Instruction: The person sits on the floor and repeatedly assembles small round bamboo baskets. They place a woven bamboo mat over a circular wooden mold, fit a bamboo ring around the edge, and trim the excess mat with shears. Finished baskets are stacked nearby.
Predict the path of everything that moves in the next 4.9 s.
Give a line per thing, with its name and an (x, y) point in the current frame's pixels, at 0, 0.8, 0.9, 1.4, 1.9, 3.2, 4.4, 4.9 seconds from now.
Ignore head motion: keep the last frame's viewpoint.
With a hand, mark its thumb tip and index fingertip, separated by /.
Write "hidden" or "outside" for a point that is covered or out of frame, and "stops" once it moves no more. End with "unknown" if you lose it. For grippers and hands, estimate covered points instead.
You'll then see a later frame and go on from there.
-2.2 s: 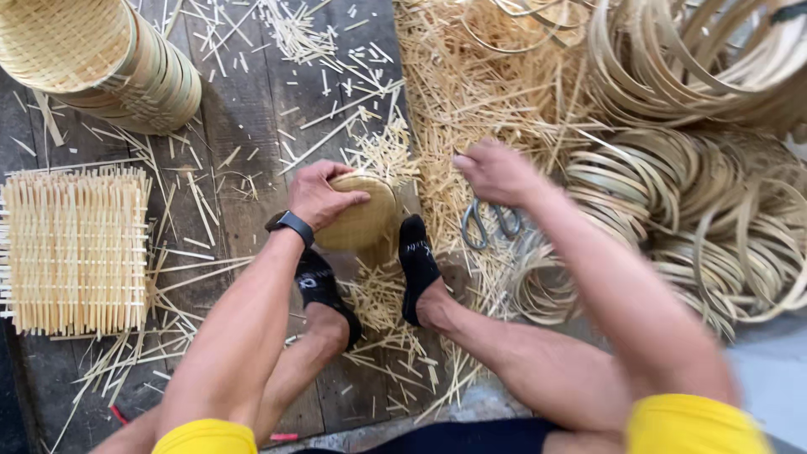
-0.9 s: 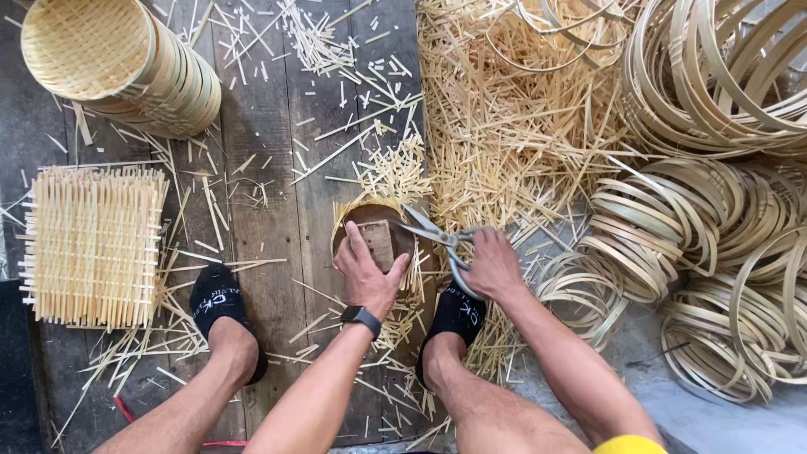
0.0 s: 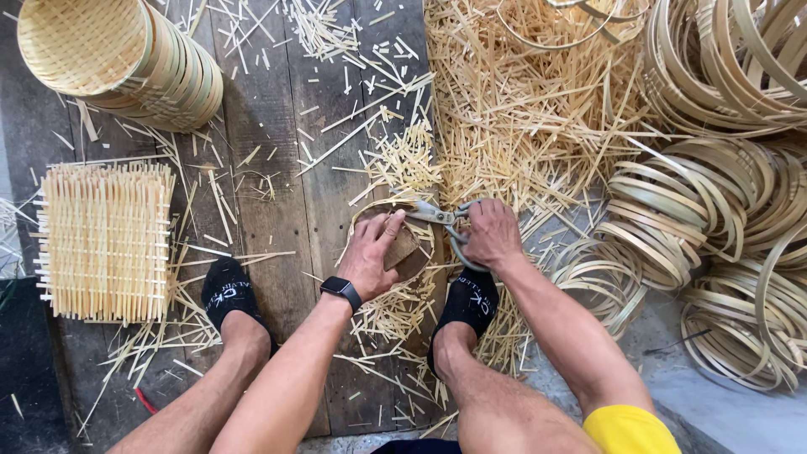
metal shears: (448, 221) (449, 221) (456, 221) (457, 221) (459, 222) (494, 200) (524, 208) (519, 209)
round wooden mold with block handle: (392, 241) (397, 237) (393, 233) (386, 228) (388, 231) (402, 228) (408, 243) (403, 242)
left hand: (390, 274)/(403, 213) (411, 273)/(415, 218) (412, 267)/(405, 211) (406, 258)/(388, 205) (403, 266)/(396, 207) (405, 253)/(403, 209) (397, 210)/(377, 201) (401, 219)/(394, 213)
right hand: (468, 231)/(480, 220) (473, 238)/(483, 219) (482, 234)/(489, 226) (478, 230)/(486, 226) (477, 230)/(492, 221) (509, 225)/(520, 220) (514, 235)/(547, 223) (431, 244)/(438, 247)

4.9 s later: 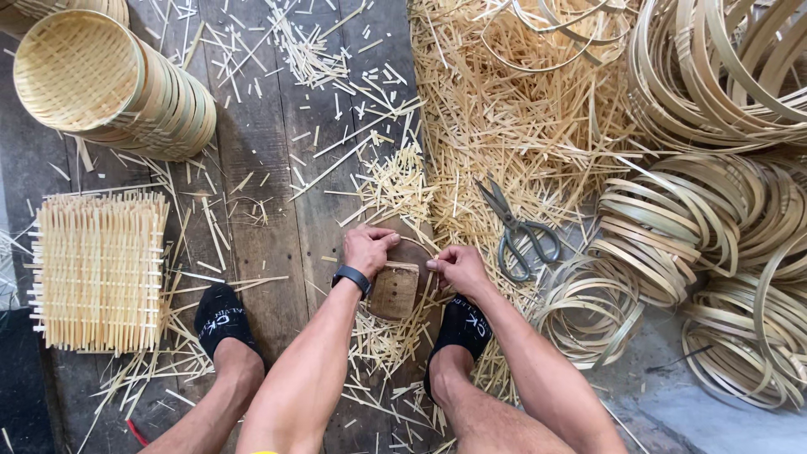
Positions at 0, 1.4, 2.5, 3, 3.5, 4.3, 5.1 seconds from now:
round wooden mold with block handle: (397, 280) (397, 280) (410, 275) (449, 275) (422, 279) (368, 265) (368, 265)
small round bamboo basket: hidden hidden (376, 259) (336, 290) hidden hidden hidden
tall stack of bamboo baskets: (116, 87) (116, 87) (116, 87) (116, 87) (116, 87) (116, 87) (51, 61)
left hand: (396, 238)/(389, 232) (374, 290)/(380, 290) (351, 233)/(356, 250) (299, 284)/(300, 288) (382, 256)/(390, 273) (226, 189)/(200, 170) (196, 110)/(184, 78)
right hand: (427, 262)/(434, 265) (420, 277)/(420, 279) (414, 279)/(410, 270) (475, 286)/(453, 282) (455, 286)/(431, 281) (439, 300)/(432, 294) (472, 313)/(466, 305)

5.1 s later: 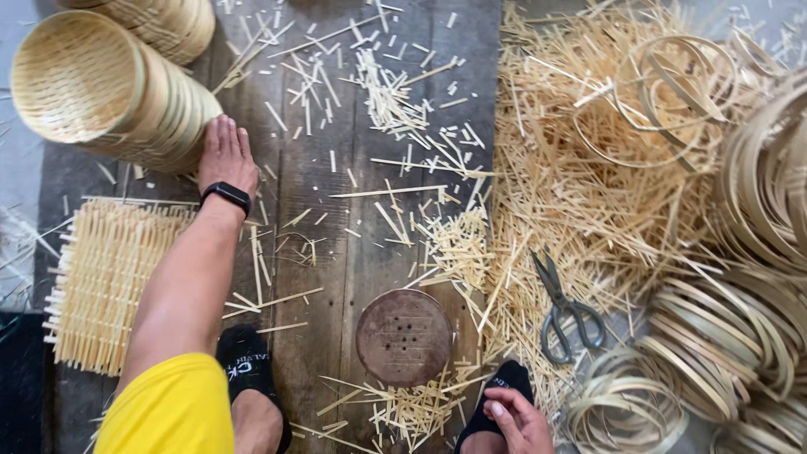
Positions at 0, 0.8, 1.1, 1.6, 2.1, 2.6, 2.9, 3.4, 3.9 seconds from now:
round wooden mold with block handle: (403, 338) (403, 338) (370, 358) (193, 408) outside (291, 392) (408, 308) (399, 317) (399, 317)
tall stack of bamboo baskets: (116, 93) (132, 139) stops
square woven bamboo mat: (111, 285) (111, 285) (111, 285) (111, 285) (111, 285) (111, 285) (111, 285) (114, 299) (134, 332)
left hand: (246, 155)/(242, 122) (472, 369)/(476, 269) (395, 396)/(383, 332) outside/(163, 426) outside (260, 445)/(237, 419) (374, 335)/(372, 328) (196, 327)/(117, 295) (142, 388)/(143, 369)
right hand: (496, 405)/(489, 393) (497, 413)/(491, 400) outside outside outside outside outside (512, 428)/(505, 421) (500, 415)/(495, 411)

